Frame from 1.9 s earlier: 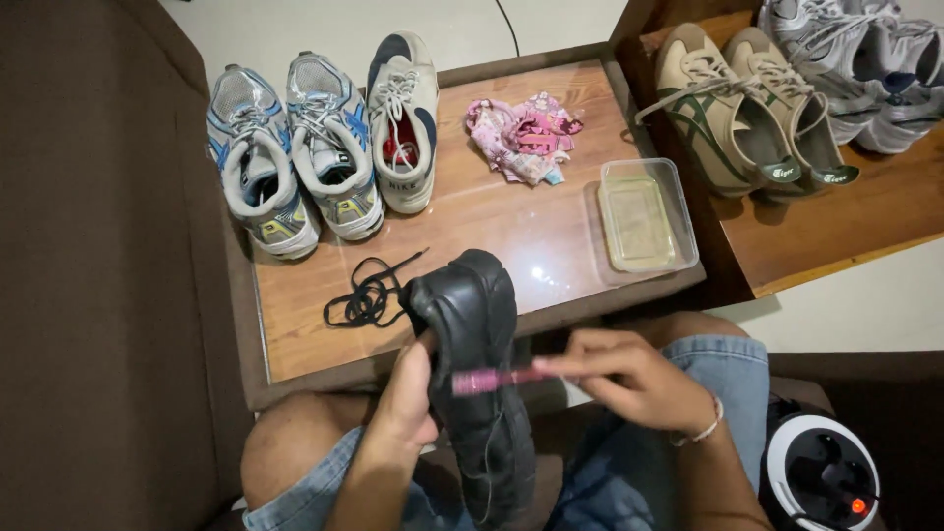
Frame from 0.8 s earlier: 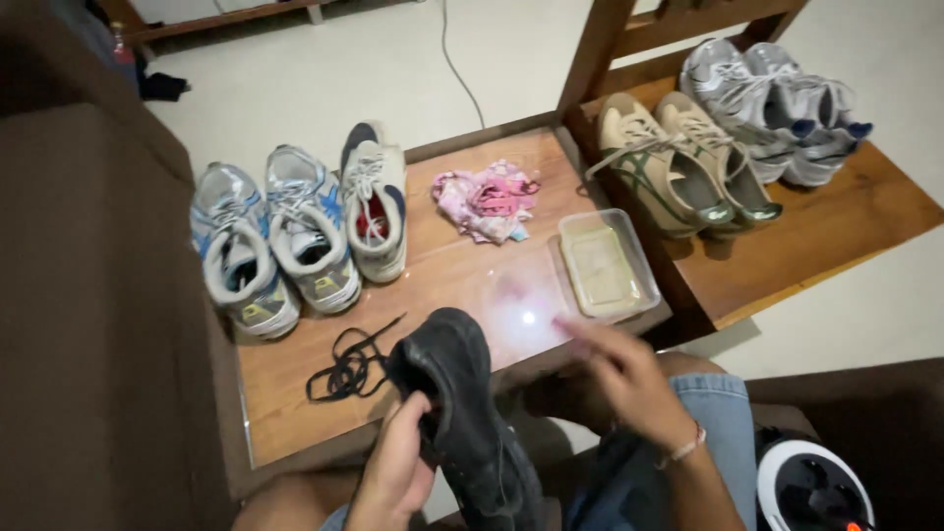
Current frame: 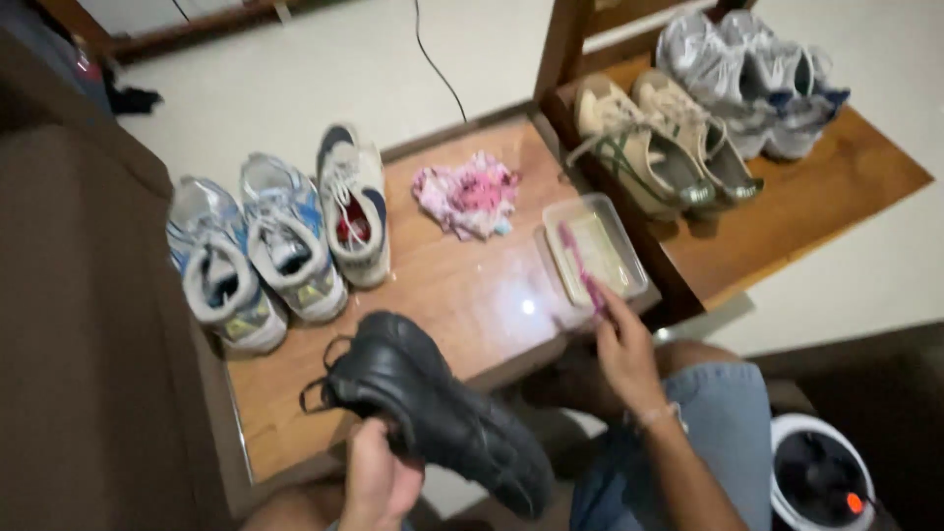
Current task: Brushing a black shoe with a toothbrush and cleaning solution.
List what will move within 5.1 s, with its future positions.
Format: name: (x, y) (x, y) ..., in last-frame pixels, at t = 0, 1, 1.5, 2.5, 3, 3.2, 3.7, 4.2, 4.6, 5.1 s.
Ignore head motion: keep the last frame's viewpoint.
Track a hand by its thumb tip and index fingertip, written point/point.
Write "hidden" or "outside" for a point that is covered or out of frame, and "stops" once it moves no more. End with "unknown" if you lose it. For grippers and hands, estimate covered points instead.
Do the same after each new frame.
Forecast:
black leather shoe: (435, 413) (445, 430) (439, 362) (441, 375) (466, 396) (473, 400) (463, 398) (452, 390) (453, 382) (429, 390)
pink toothbrush: (586, 274) (481, 362) (503, 317) (580, 277) (522, 355) (504, 393) (509, 390) (509, 395) (498, 388) (489, 423)
left hand: (402, 415)/(401, 405) (378, 379)/(421, 370) (466, 406)/(458, 378) (466, 417)/(435, 378) (480, 425)/(463, 383) (485, 432)/(466, 394) (479, 427)/(461, 389) (470, 428)/(454, 378) (413, 396)/(439, 373) (390, 387)/(425, 368)
right hand: (597, 322)/(588, 288) (527, 459)/(490, 374) (490, 458)/(505, 353) (601, 330)/(595, 295) (570, 383)/(540, 354) (558, 388)/(526, 366) (562, 385)/(526, 367) (566, 389)/(530, 366) (538, 408)/(510, 383) (535, 427)/(503, 408)

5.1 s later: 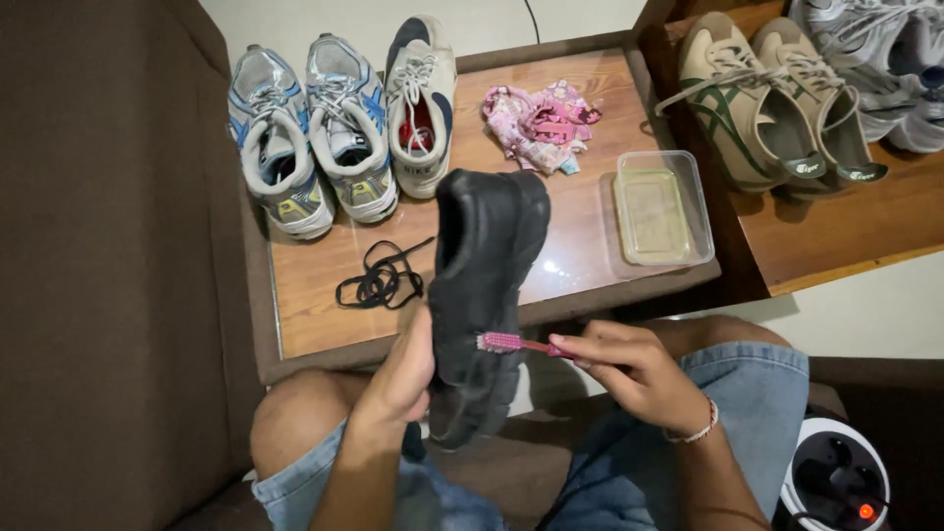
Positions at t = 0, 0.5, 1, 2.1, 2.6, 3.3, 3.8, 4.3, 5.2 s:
black leather shoe: (479, 302) (502, 308) (510, 315) (507, 311) (500, 310) (471, 317) (482, 305) (490, 308) (488, 311)
pink toothbrush: (534, 347) (558, 297) (565, 302) (550, 347) (561, 319) (659, 237) (613, 269) (566, 273) (546, 330)
left hand: (442, 290)/(477, 280) (454, 308)/(480, 291) (461, 313)/(488, 302) (493, 315)/(499, 284) (483, 308)/(497, 303) (444, 309)/(461, 285) (454, 307)/(477, 300) (463, 303)/(487, 296) (453, 304)/(471, 279)
right hand: (580, 360)/(552, 335) (596, 338)/(573, 306) (606, 339)/(580, 307) (595, 356)/(566, 332) (607, 341)/(581, 322) (668, 278)/(665, 246) (641, 309)/(625, 282) (606, 328)/(580, 296) (599, 344)/(565, 316)

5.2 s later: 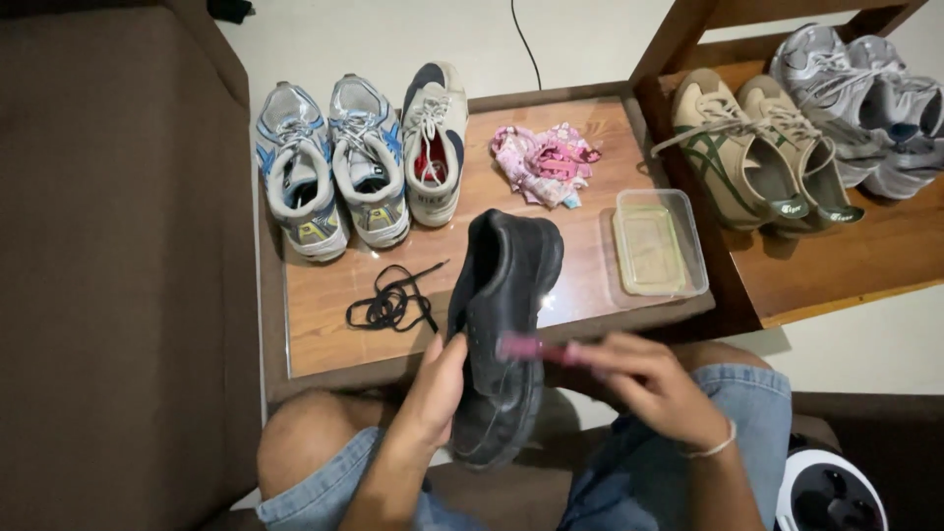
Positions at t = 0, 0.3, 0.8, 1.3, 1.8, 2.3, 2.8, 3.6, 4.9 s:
black leather shoe: (501, 333) (504, 336) (503, 338) (510, 337) (508, 338) (505, 328) (498, 327) (501, 332) (484, 326)
pink toothbrush: (556, 353) (567, 313) (552, 322) (554, 334) (570, 319) (570, 324) (671, 267) (562, 318) (546, 361)
left hand: (469, 325)/(485, 302) (474, 324)/(486, 305) (487, 316)/(466, 296) (498, 335)/(475, 290) (493, 331)/(481, 296) (487, 323)/(484, 303) (475, 321)/(477, 301) (471, 322)/(477, 304) (464, 294)/(437, 306)
right hand: (607, 367)/(575, 339) (609, 355)/(577, 325) (601, 356)/(571, 331) (609, 359)/(576, 333) (616, 359)/(582, 335) (620, 365)/(587, 342) (684, 315)/(682, 273) (607, 354)/(581, 323) (590, 380)/(556, 368)

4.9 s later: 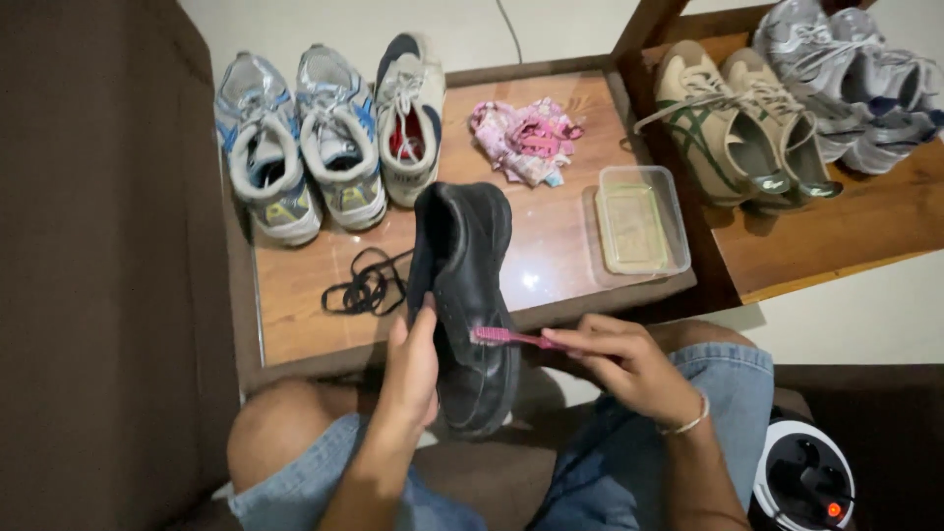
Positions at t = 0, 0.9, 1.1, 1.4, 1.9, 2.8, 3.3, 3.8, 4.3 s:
black leather shoe: (463, 305) (454, 301) (454, 302) (457, 303) (472, 304) (485, 315) (488, 320) (493, 330) (491, 318)
pink toothbrush: (528, 339) (658, 235) (647, 238) (643, 227) (537, 327) (532, 340) (537, 337) (552, 325) (526, 342)
left hand: (441, 272)/(414, 286) (424, 293)/(430, 274) (428, 292)/(435, 272) (428, 303)/(431, 279) (453, 297)/(449, 267) (461, 307)/(454, 268) (459, 312)/(461, 269) (462, 313)/(476, 293) (465, 306)/(462, 277)
right hand: (572, 357)/(538, 346) (669, 285)/(667, 240) (659, 285)/(657, 244) (643, 277)/(641, 242) (586, 340)/(559, 312) (587, 336)/(557, 311) (592, 330)/(565, 307) (596, 327)/(572, 301) (581, 341)/(554, 316)

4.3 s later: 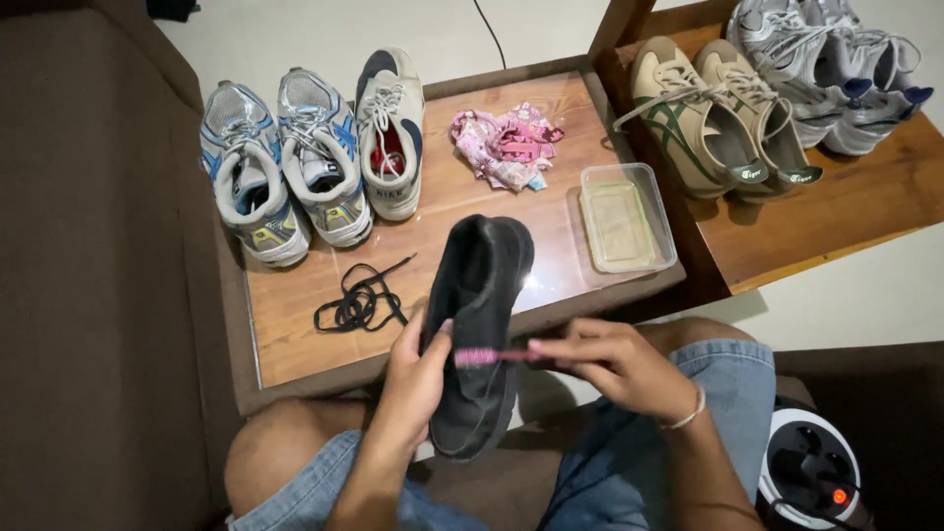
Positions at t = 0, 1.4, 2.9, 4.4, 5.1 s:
black leather shoe: (476, 333) (469, 330) (448, 323) (470, 314) (471, 321)
pink toothbrush: (510, 355) (524, 340) (517, 394) (527, 361) (533, 287)
left hand: (450, 323)/(447, 295) (446, 312)/(437, 292) (417, 322)/(425, 301) (430, 313)/(445, 299) (436, 313)/(452, 300)
right hand: (565, 351)/(536, 328) (569, 357)/(535, 341) (566, 381)/(534, 366) (565, 366)/(536, 344) (577, 334)/(548, 311)

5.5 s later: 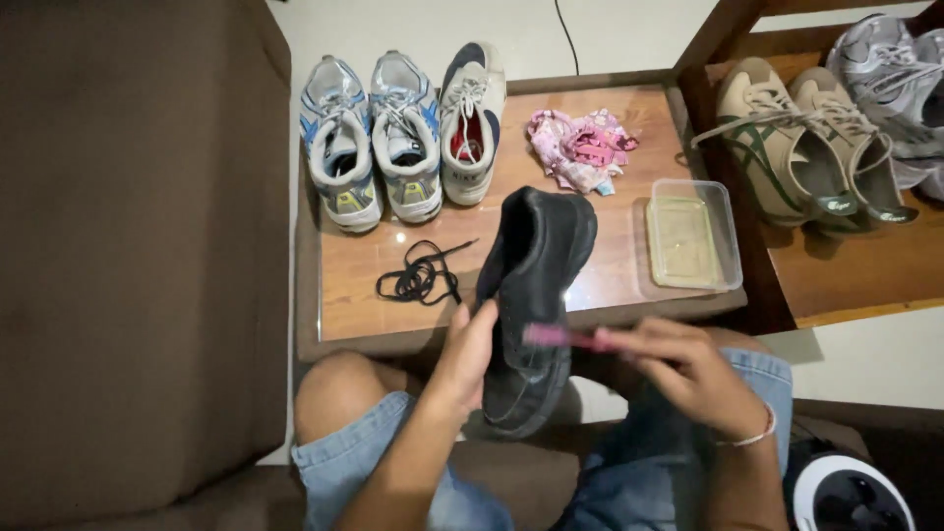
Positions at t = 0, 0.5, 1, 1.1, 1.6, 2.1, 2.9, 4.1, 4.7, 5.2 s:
black leather shoe: (534, 307) (535, 309) (554, 329) (552, 326) (541, 316) (537, 318) (525, 316) (538, 322) (544, 323) (538, 316)
pink toothbrush: (581, 341) (584, 328) (585, 329) (606, 294) (602, 293) (579, 344) (590, 327) (595, 324) (583, 336) (581, 362)
left hand: (499, 296)/(506, 283) (518, 294)/(503, 282) (544, 305)/(539, 273) (539, 300)/(535, 274) (518, 295)/(523, 292) (517, 293)/(517, 290) (495, 292)/(498, 287) (510, 303)/(525, 297) (525, 305)/(536, 300) (515, 301)/(527, 291)
right hand: (641, 353)/(605, 324) (636, 342)/(606, 320) (642, 340)/(616, 315) (649, 333)/(627, 305) (643, 335)/(619, 305) (631, 356)/(600, 337) (627, 348)/(600, 326) (635, 341)/(611, 314) (630, 344)/(606, 319) (627, 358)/(597, 337)

